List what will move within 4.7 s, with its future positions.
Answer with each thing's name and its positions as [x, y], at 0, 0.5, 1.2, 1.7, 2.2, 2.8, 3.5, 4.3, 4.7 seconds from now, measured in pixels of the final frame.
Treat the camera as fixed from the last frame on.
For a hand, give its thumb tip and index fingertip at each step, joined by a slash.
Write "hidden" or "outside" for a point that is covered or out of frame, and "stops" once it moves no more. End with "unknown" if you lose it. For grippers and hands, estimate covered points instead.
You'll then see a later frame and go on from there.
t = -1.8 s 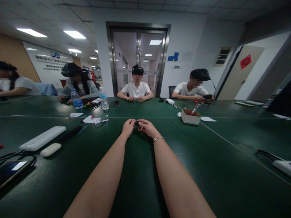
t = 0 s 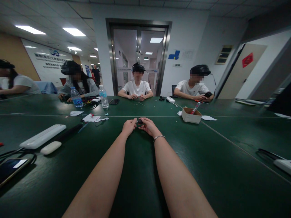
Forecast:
left hand: [144, 120]/[144, 128] [144, 122]/[144, 120] [143, 122]/[143, 120] [143, 122]/[144, 120] [143, 120]/[144, 122] [142, 122]/[144, 121] [143, 120]/[144, 123] [143, 121]/[143, 120] [144, 120]/[144, 126]

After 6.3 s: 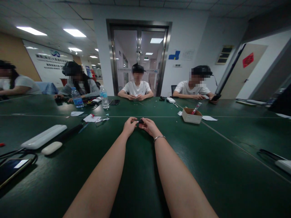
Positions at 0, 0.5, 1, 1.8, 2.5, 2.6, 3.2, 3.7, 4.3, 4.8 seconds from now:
left hand: [145, 122]/[145, 121] [144, 123]/[145, 121] [145, 122]/[145, 123] [144, 120]/[144, 127] [143, 120]/[144, 127] [144, 120]/[144, 127] [143, 120]/[144, 127] [142, 120]/[143, 128] [143, 119]/[143, 127] [144, 120]/[145, 125]

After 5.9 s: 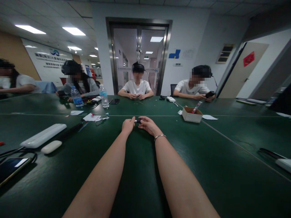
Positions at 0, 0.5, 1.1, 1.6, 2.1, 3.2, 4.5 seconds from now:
left hand: [143, 118]/[142, 127] [142, 118]/[142, 126] [146, 120]/[146, 123] [146, 124]/[146, 120] [144, 120]/[144, 120] [141, 120]/[144, 122] [145, 121]/[145, 119]
right hand: [147, 123]/[147, 119] [148, 120]/[148, 120] [150, 117]/[152, 121] [150, 117]/[152, 121] [149, 119]/[150, 121] [147, 124]/[147, 120] [148, 119]/[150, 121]

